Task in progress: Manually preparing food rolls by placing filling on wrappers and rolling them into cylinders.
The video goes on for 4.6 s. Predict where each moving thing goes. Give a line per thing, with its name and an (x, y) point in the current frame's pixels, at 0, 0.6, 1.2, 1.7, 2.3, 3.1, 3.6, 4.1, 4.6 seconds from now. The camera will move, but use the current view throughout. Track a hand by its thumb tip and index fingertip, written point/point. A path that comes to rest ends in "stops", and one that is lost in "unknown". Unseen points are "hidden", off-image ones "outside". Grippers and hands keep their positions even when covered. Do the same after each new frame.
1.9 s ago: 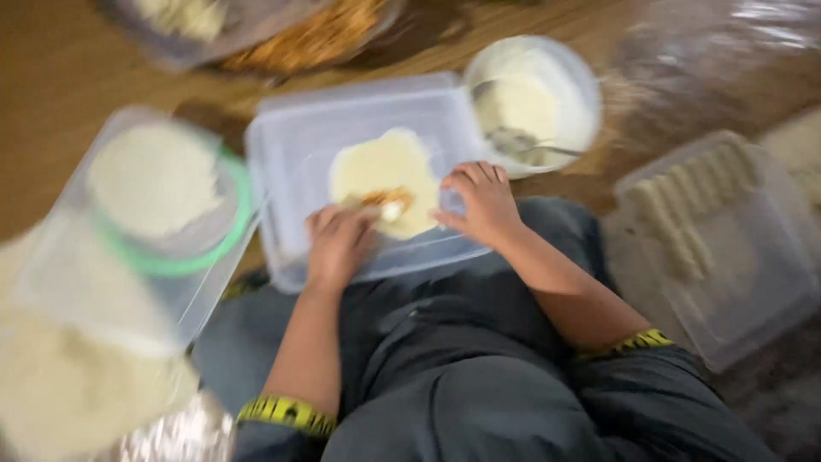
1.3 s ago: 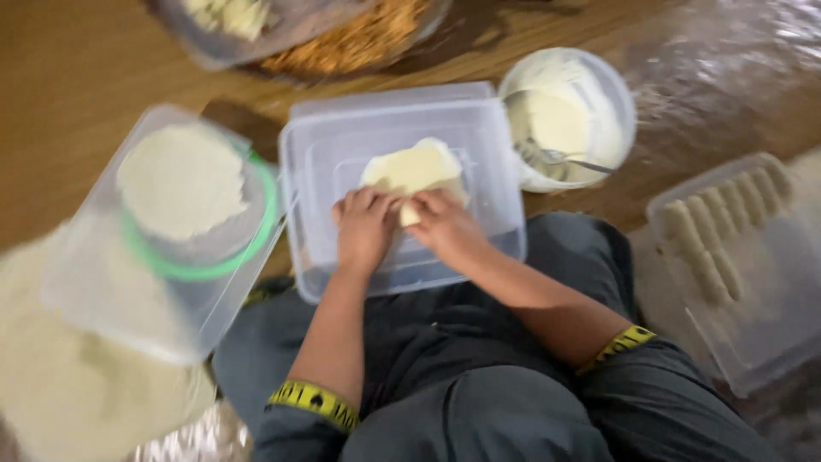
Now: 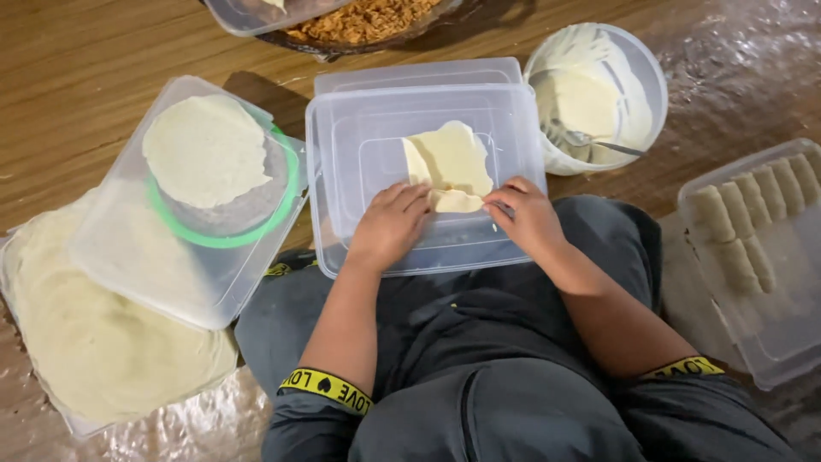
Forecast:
pale wrapper / filled roll: (449, 173) (438, 173) (440, 161) (442, 143) (444, 157) (450, 135) (473, 176) (666, 226) (798, 254)
left hand: (426, 218)/(428, 204) (429, 221)/(427, 187) (433, 180)/(424, 180) (424, 146)/(413, 137) (427, 183)/(425, 162) (434, 165)/(437, 121) (404, 165)/(469, 147) (664, 275)/(646, 222) (543, 243)/(540, 225)
right hand: (486, 209)/(485, 201) (447, 210)/(446, 198) (450, 183)/(449, 172) (459, 145)/(457, 139) (458, 178)/(450, 157) (462, 136)/(465, 106) (481, 228)/(489, 141) (678, 228)/(664, 207) (804, 253)/(799, 242)

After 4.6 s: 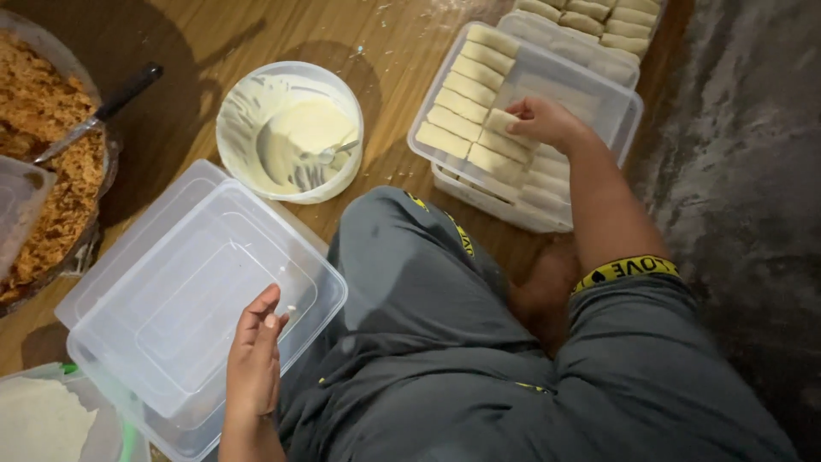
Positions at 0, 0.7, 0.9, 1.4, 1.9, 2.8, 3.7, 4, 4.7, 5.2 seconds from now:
pale wrapper / filled roll: (41, 421) (41, 421) (41, 421) (34, 433) (38, 452) (116, 306) (227, 301) stops
pinch of orange shredded filling: hidden hidden hidden hidden hidden hidden hidden hidden (71, 197) (217, 310)
left hand: (271, 317)/(274, 295) (24, 441)/(9, 442) outside outside outside outside/(18, 407) (9, 377)/outside (30, 374)/(8, 368) (34, 371)/(32, 361) (171, 341)/(163, 332)
right hand: (506, 127)/(506, 117) (273, 164)/(267, 146) (56, 389)/(16, 380) outside outside (56, 331)/(73, 329) (93, 215)/(70, 206) (98, 180)/(88, 167) (19, 224)/(21, 208) (188, 329)/(168, 323)

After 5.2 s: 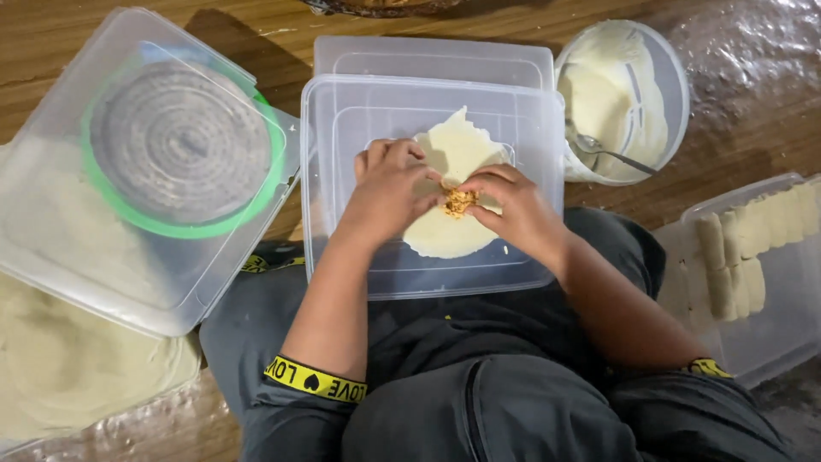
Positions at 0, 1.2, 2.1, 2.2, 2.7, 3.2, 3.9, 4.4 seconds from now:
pale wrapper / filled roll: (455, 186) (455, 186) (455, 186) (455, 186) (453, 185) (452, 181) (456, 168) (452, 175)
metal spoon: (613, 154) (628, 142) (612, 158) (590, 169) (624, 140) (609, 163) stops
left hand: (436, 201)/(434, 185) (447, 183)/(435, 169) (424, 179)/(415, 168) (420, 182)/(416, 175) (433, 268)/(425, 244) (441, 247)/(434, 245) (444, 204)/(434, 204) (398, 237)/(401, 224)
right hand: (467, 209)/(463, 189) (640, 147)/(641, 150) (633, 180)/(631, 169) (613, 193)/(613, 188) (642, 162)/(634, 154) (496, 254)/(497, 234) (453, 225)/(455, 203) (446, 233)/(436, 218)

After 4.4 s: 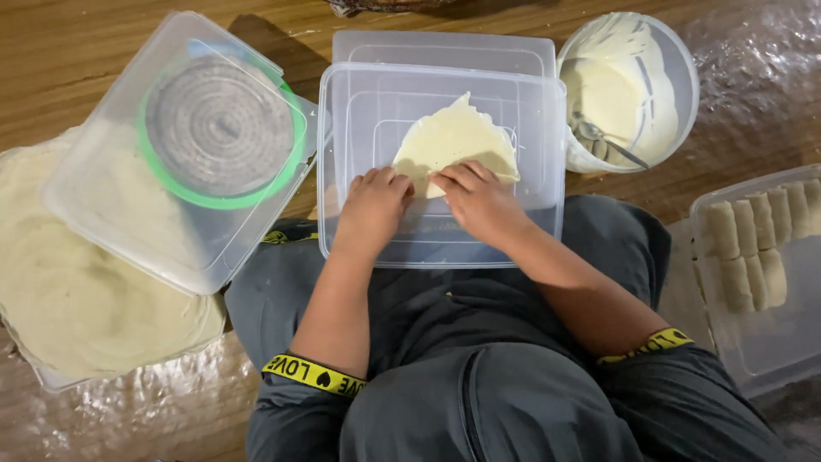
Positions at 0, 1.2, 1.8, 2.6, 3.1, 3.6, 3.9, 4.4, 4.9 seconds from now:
pale wrapper / filled roll: (455, 151) (460, 152) (462, 146) (460, 145) (462, 138) (464, 124) (468, 120) (469, 98) (541, 159)
left hand: (402, 204)/(405, 191) (450, 212)/(452, 176) (449, 206)/(456, 186) (450, 202)/(452, 181) (458, 166)/(447, 158) (441, 136)/(450, 124) (444, 135)/(447, 105) (450, 110)/(452, 85) (479, 121)/(560, 133)
right hand: (443, 196)/(433, 180) (473, 199)/(469, 177) (468, 190)/(469, 176) (459, 186)/(462, 169) (473, 162)/(472, 161) (478, 125)/(472, 120) (481, 133)/(481, 101) (487, 107)/(477, 81) (560, 216)/(563, 126)

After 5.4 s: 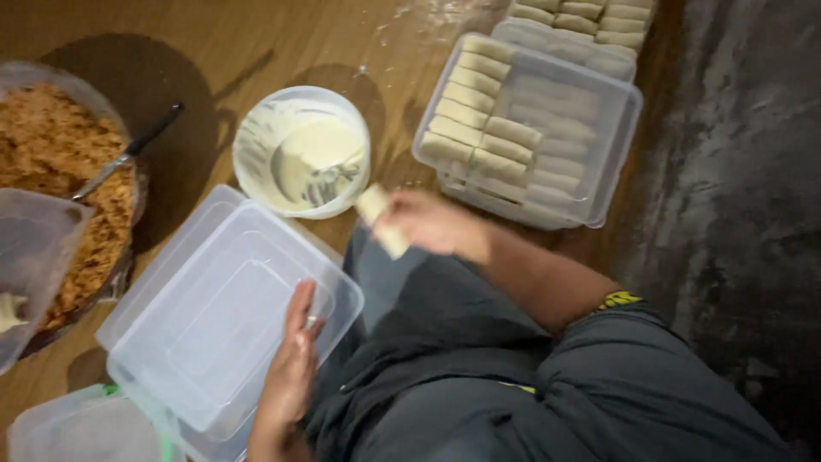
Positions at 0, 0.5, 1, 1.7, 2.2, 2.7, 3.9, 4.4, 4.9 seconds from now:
pale wrapper / filled roll: (382, 221) (520, 107) hidden hidden hidden hidden hidden hidden hidden
large translucent plastic lid: (90, 430) outside outside outside outside outside hidden (38, 130) (38, 130)
left hand: (296, 335)/(309, 289) outside outside outside outside outside outside outside outside
right hand: (381, 226)/(370, 219) (518, 110)/(523, 108) (500, 126)/(486, 121) outside/(2, 403) outside outside outside outside outside/(16, 439)

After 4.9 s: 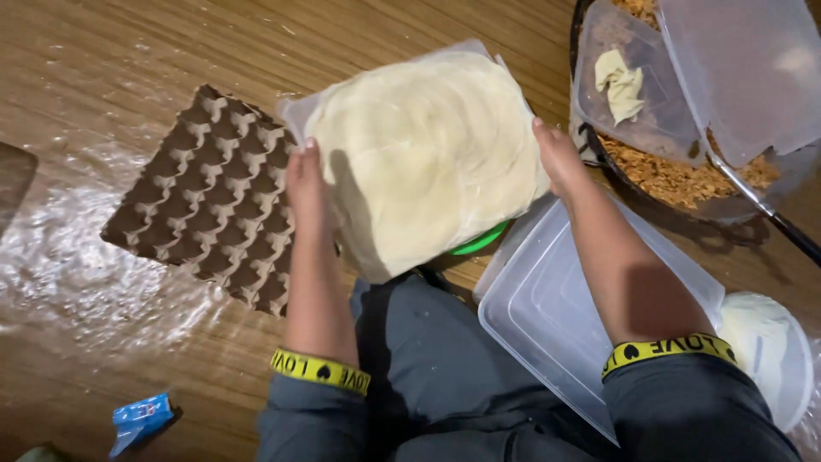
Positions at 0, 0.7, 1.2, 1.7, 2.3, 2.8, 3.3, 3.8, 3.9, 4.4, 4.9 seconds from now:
round pale wrapper: hidden hidden (394, 229) (393, 224) (419, 205) (464, 202) (544, 211) (742, 416) (744, 411) (677, 347) (675, 366)
tray with stack of wrappers: (421, 160) (441, 169) stops
left hand: (311, 146)/(315, 149) (417, 239)/(372, 213) (420, 271)/(381, 247) (411, 264)/(382, 243) (423, 271)/(399, 244) (463, 271)/(445, 244) (570, 274)/(561, 235) (746, 358)/(740, 343) (755, 359)/(741, 349) (646, 359)/(651, 359) (629, 420)/(645, 399)
right hand: (531, 116)/(523, 137) (391, 198)/(380, 181) (371, 241)/(370, 231) (383, 241)/(370, 227) (399, 204)/(402, 195) (454, 191)/(447, 190) (594, 223)/(584, 212) (817, 402)/(808, 395) (817, 392)/(806, 392) (688, 399)/(691, 394) (651, 414)/(661, 407)

